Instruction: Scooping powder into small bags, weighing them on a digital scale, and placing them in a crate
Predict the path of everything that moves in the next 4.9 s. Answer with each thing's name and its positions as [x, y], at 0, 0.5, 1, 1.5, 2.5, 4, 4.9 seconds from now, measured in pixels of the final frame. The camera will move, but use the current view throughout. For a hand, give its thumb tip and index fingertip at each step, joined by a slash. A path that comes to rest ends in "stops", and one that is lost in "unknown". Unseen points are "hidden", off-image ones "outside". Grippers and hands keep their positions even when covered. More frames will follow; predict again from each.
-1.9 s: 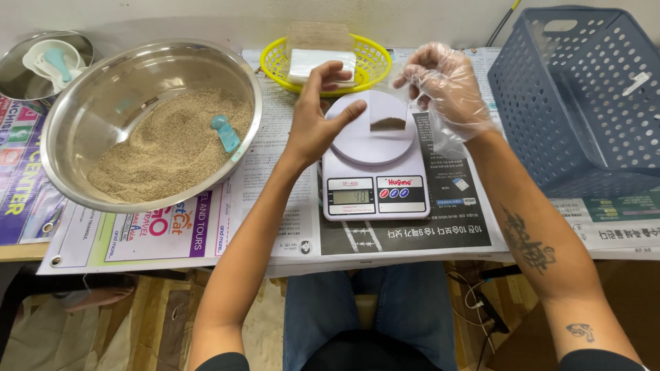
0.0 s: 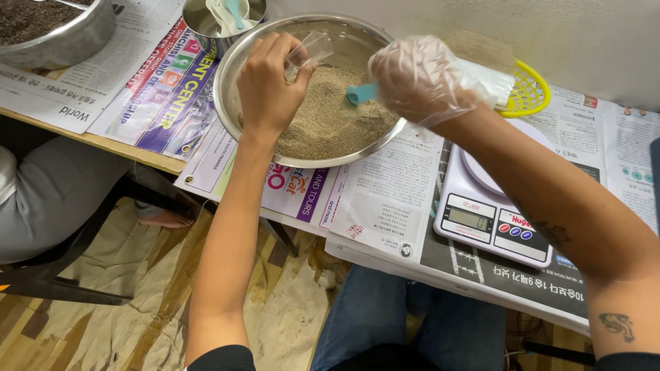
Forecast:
small clear bag of powder: [307, 54] [309, 55] [311, 57] [316, 66] [296, 37] [533, 160] [534, 155]
teal measuring scoop: [362, 94] [386, 62] [365, 73] [396, 34] [353, 124] [360, 137] [360, 137]
left hand: [314, 64]/[303, 61] [317, 66]/[301, 63] [319, 69]/[302, 66] [322, 82]/[306, 76] [320, 41]/[335, 54] [516, 138]/[519, 134] [511, 100]/[499, 107]
right hand: [390, 62]/[407, 83] [391, 47]/[388, 48] [375, 46]/[364, 53] [432, 3]/[427, 17] [372, 122]/[363, 119] [552, 158]/[578, 135] outside/[643, 138]

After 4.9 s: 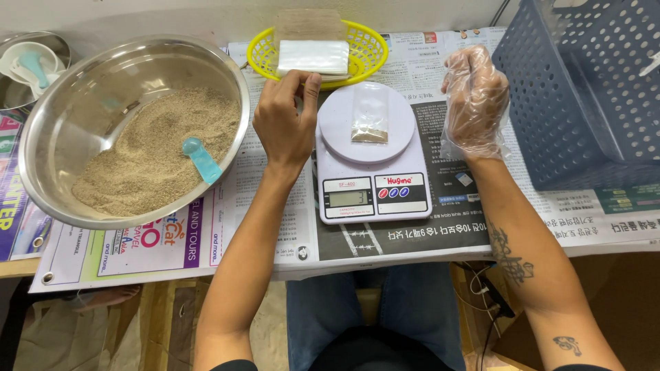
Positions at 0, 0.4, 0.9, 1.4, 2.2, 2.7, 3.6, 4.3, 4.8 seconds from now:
small clear bag of powder: [369, 115] [369, 115] [369, 115] [387, 120] [623, 31] [570, 55] [552, 79] [540, 82] [552, 30]
left hand: [315, 76]/[314, 85] [335, 96]/[331, 94] [369, 118]/[342, 111] [395, 117]/[363, 96] [645, 43]/[616, 36] [611, 9]/outside [539, 53]/[546, 36] [546, 63]/[577, 7] [555, 24]/outside
right hand: [461, 53]/[450, 67] [427, 76]/[424, 81] [408, 93]/[409, 95] [402, 98]/[406, 99] [577, 79]/[574, 69] outside [566, 107]/[574, 85] [563, 104]/[564, 88] [608, 54]/[627, 46]

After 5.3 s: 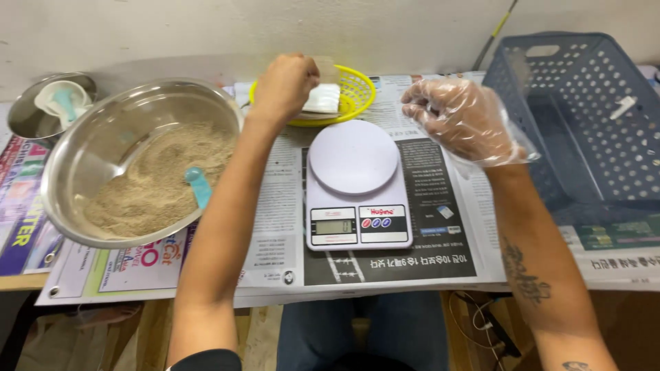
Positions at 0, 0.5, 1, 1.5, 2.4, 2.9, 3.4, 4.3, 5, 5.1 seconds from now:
small clear plastic bag: hidden hidden hidden [319, 69] [357, 128] [356, 130] [358, 128] [352, 141] [325, 136] [312, 136]
left hand: [312, 81]/[314, 78] [319, 105]/[319, 84] [307, 50]/[309, 52] [314, 52]/[315, 55] [371, 131]/[351, 126] [366, 135]/[346, 136] [369, 142]/[359, 126] [362, 150]/[352, 141] [352, 147]/[326, 139] [340, 147]/[311, 143]
right hand: [410, 110]/[405, 104] [385, 129]/[381, 125] [389, 128]/[386, 122] [388, 132]/[384, 124] [375, 115]/[385, 91] [366, 120]/[376, 124] [363, 135]/[366, 126] [352, 154]/[343, 145] [365, 159]/[349, 141] [367, 143]/[357, 124]

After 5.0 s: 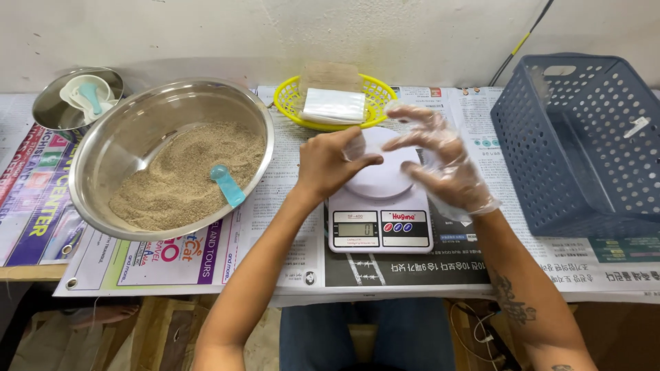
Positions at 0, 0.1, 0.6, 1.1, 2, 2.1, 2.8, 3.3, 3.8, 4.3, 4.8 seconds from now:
teal measuring scoop: [228, 184] [228, 184] [228, 184] [213, 188] [201, 134] [205, 129] [186, 95] [150, 117] [214, 125] [181, 102] [200, 117]
small clear plastic bag: [354, 146] [341, 145] [308, 200] [267, 268] [133, 129] [137, 131] [140, 138] [140, 140] [147, 139] stops
left hand: [380, 158]/[354, 149] [368, 157]/[340, 152] [344, 166]/[338, 158] [254, 277]/[246, 257] [140, 132]/[125, 138] [144, 133]/[127, 143] [150, 146]/[139, 156] [165, 148]/[149, 157] [166, 154]/[146, 160] [170, 156]/[148, 164] [167, 154]/[151, 159]
right hand: [398, 170]/[383, 152] [404, 155]/[393, 136] [255, 155]/[242, 148] [214, 217]/[200, 207] [193, 116]/[188, 123] [198, 105]/[193, 111] [195, 67]/[183, 74] [147, 96]/[134, 105] [206, 104]/[200, 113] [183, 75]/[172, 82] [191, 94]/[182, 108]

